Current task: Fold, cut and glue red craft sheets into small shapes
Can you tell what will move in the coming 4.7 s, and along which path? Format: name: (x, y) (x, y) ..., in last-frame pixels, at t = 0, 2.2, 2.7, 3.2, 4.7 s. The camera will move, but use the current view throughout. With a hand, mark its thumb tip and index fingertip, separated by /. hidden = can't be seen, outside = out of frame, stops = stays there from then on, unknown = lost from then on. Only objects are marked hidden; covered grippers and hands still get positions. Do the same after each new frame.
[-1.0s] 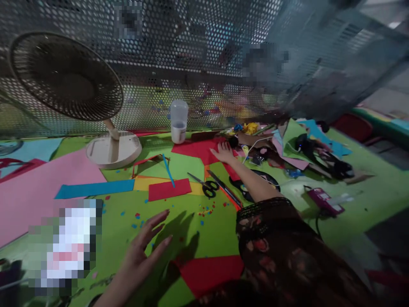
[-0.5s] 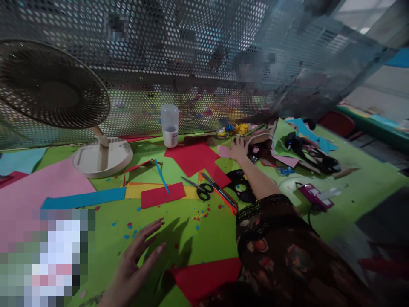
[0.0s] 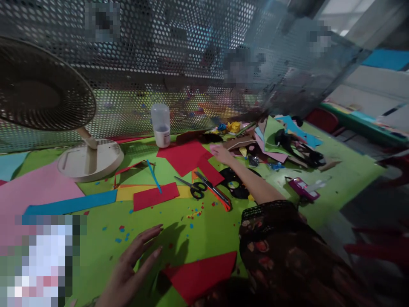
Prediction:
left hand: (157, 251)/(160, 231) (165, 250)/(167, 238) (164, 246)/(166, 237) (161, 247)/(165, 238) (159, 292)/(170, 265)
right hand: (212, 155)/(213, 150) (240, 146)/(244, 147) unknown

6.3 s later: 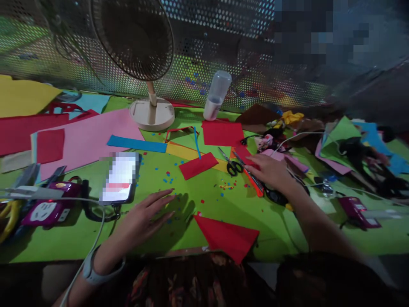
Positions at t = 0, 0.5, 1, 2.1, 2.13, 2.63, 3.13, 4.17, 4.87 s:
folded red craft sheet: (229, 237) (226, 238) (221, 236) (214, 214) (215, 213) (224, 136) (229, 129) stops
red scalloped cutout: (181, 130) (181, 130) (181, 130) (181, 130) (181, 130) (181, 130) (188, 111) hidden (177, 184)
yellow hot glue gun: (292, 188) (292, 188) (292, 188) (292, 188) (292, 188) (292, 188) (292, 188) (293, 188) (303, 197)
left hand: (169, 214)/(176, 196) (175, 219)/(183, 201) (174, 216)/(181, 199) (181, 222)/(192, 205) (181, 222)/(191, 205) (183, 218)/(192, 203) (181, 212)/(188, 197) unknown
right hand: (248, 166)/(245, 160) (237, 233)/(225, 221) (244, 241)/(229, 230) (230, 202)/(223, 202) (230, 200)/(222, 200) (231, 133)/(225, 121) (192, 113)/(190, 112) (301, 196)/(305, 204) (298, 210)/(290, 205)

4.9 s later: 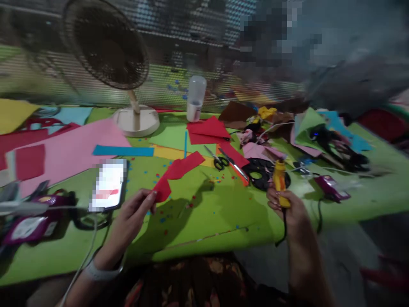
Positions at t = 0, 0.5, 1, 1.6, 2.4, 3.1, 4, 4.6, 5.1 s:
red scalloped cutout: (164, 184) (162, 186) (174, 202) (168, 185) (171, 186) stops
yellow hot glue gun: (280, 181) (251, 176) (206, 169) (187, 189) stops
left hand: (153, 197)/(154, 205) (156, 199)/(159, 206) (165, 212)/(165, 216) (157, 198)/(160, 203) (156, 199)/(161, 200) stops
right hand: (277, 193)/(272, 191) (249, 182)/(244, 177) (204, 180)/(202, 183) (184, 199)/(189, 200) (184, 204)/(186, 199) stops

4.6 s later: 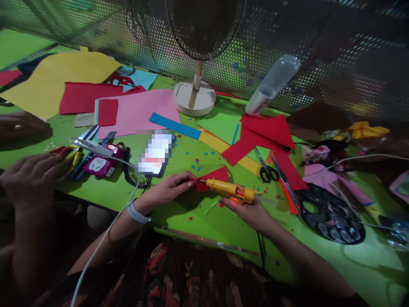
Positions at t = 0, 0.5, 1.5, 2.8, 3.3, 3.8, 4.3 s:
red scalloped cutout: (213, 177) (213, 177) (210, 177) (204, 196) stops
yellow hot glue gun: (230, 191) (231, 191) (238, 197) (315, 215) stops
left hand: (194, 184)/(198, 185) (194, 183)/(198, 184) (193, 183)/(197, 184) (186, 197)/(190, 201) stops
right hand: (222, 200)/(220, 193) (222, 200)/(220, 193) (230, 206)/(238, 208) (199, 161)/(198, 161) (199, 161)/(200, 162) (199, 163)/(199, 159) (199, 162)/(201, 163)

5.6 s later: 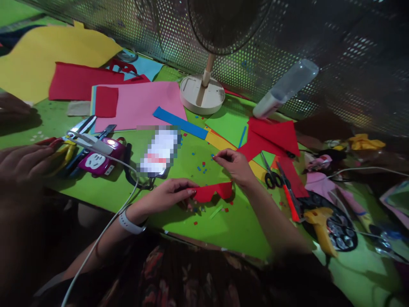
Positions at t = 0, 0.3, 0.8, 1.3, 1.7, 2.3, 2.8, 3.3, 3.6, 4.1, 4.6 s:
red scalloped cutout: (213, 192) (207, 191) (207, 193) (208, 192) (209, 193) (209, 193) (209, 193) (209, 195) (211, 193) (212, 188) (214, 177)
tiny blue craft dot: (213, 156) (208, 184) (203, 186) (206, 184) (206, 184) hidden hidden hidden hidden hidden hidden
left hand: (197, 192)/(200, 195) (199, 189)/(201, 193) (199, 190)/(203, 193) (199, 190)/(204, 194) (198, 190)/(204, 193) (198, 190)/(204, 192) (198, 189)/(203, 190) (206, 191)/(205, 189) (211, 189)/(206, 191) (206, 175)/(209, 164) (210, 183)/(210, 179)
right hand: (213, 159)/(216, 159) (208, 185)/(211, 186) (203, 188)/(205, 188) (208, 184)/(209, 185) (208, 185)/(207, 185) (207, 188)/(205, 186) (210, 186)/(208, 183) (212, 187)/(210, 188) (214, 187)/(212, 188) (220, 183)/(215, 182) (222, 176)/(219, 174)

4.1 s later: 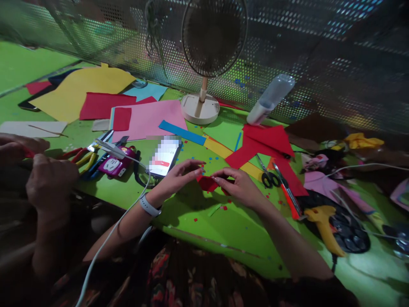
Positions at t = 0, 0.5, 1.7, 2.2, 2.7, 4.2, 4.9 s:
red scalloped cutout: (208, 183) (210, 174) (204, 179) (204, 177) stops
yellow hot glue gun: (323, 223) (323, 223) (324, 221) (295, 202) (223, 190) stops
left hand: (202, 171)/(205, 163) (206, 179)/(207, 177) (194, 179)/(194, 180) (194, 178)/(196, 180) (195, 178)/(195, 178) (196, 179)/(198, 178) (196, 179)/(199, 179)
right hand: (215, 179)/(211, 179) (216, 172)/(214, 171) (320, 232)/(333, 224) (282, 215)/(273, 215) (214, 197)/(218, 202) stops

